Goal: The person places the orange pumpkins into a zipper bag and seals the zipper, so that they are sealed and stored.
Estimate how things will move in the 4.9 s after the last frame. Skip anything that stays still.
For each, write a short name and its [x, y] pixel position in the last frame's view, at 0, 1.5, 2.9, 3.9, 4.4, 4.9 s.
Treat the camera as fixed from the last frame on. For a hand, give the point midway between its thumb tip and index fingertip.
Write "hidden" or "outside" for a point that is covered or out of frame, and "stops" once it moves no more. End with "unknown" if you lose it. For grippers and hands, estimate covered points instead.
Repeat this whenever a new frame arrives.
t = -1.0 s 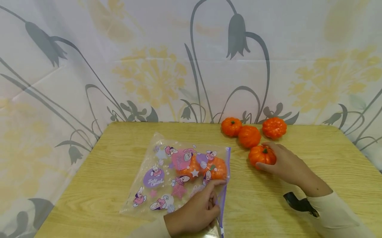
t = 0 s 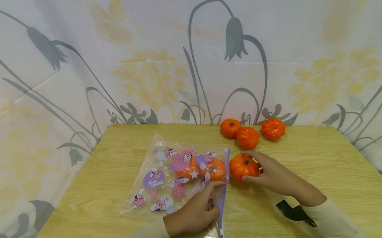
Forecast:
small orange pumpkin: [244, 168] [238, 175] [231, 175] [226, 175] [224, 176] [221, 176]
right hand: [242, 165] [235, 174] [233, 174] [232, 173] stops

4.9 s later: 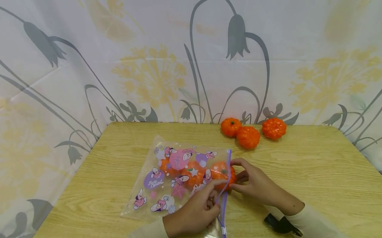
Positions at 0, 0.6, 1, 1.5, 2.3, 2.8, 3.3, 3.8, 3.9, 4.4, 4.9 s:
clear zipper bag with cartoon print: [180, 184] [180, 184] [180, 184] [180, 184] [179, 181] [176, 170] [174, 163] stops
small orange pumpkin: [221, 175] [218, 172] [218, 170] [216, 168] [216, 167] [210, 160] [205, 152] stops
small orange pumpkin: [248, 138] [248, 138] [248, 138] [248, 138] [248, 138] [248, 138] [248, 137] [254, 141] [255, 141] [244, 152] [230, 161]
left hand: [226, 193] [226, 194] [226, 194] [226, 193] [224, 192] [217, 183] [213, 178] stops
right hand: [230, 174] [230, 172] [231, 173] [230, 170] [237, 166] [246, 148] [244, 136] [250, 140] [251, 141] [243, 148] [234, 158]

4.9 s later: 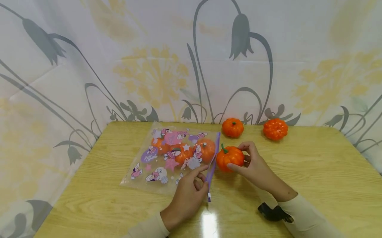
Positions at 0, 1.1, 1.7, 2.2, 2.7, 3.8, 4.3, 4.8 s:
small orange pumpkin: [230, 159] [223, 168] [218, 170] [219, 167] [213, 171] [204, 172] [201, 175] [200, 174]
left hand: [211, 174] [213, 173] [217, 176] [220, 179] [220, 181] stops
right hand: [234, 156] [226, 165] [221, 168] [222, 165] [221, 167] [220, 170] [218, 174] [222, 172]

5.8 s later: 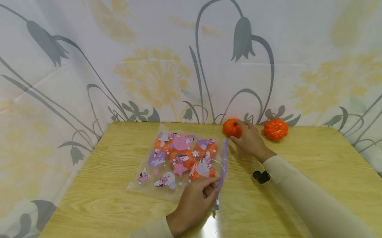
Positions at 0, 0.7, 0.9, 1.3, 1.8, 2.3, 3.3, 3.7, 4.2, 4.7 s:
small orange pumpkin: [233, 128] [233, 131] [234, 132] [240, 141] [241, 150] [235, 158] [226, 163] [225, 165] [222, 165] [219, 163]
left hand: [221, 184] [222, 191] stops
right hand: [235, 129] [235, 132] [236, 133] [242, 142] [244, 150] [238, 157] [230, 164] [229, 166] stops

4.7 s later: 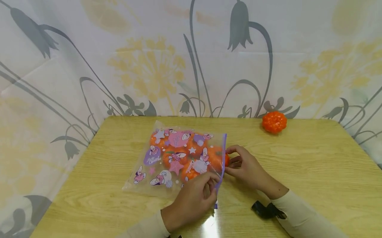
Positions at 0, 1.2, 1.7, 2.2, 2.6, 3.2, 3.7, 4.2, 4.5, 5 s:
small orange pumpkin: [216, 158] [210, 154] [208, 152] stops
right hand: [225, 161] [225, 158] [224, 158] [222, 160] [222, 160] [228, 157] [249, 137] [265, 119] stops

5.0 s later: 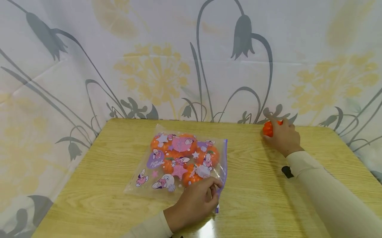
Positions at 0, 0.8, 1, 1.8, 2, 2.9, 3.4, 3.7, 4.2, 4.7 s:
small orange pumpkin: [273, 129] [270, 131] [264, 135] [241, 154] [238, 156] [231, 167] [227, 170] [225, 173] [223, 178] [221, 176]
right hand: [265, 125] [267, 129] [261, 132] [242, 150] [240, 153] [233, 164] [230, 168] [228, 170] [226, 175] [224, 175]

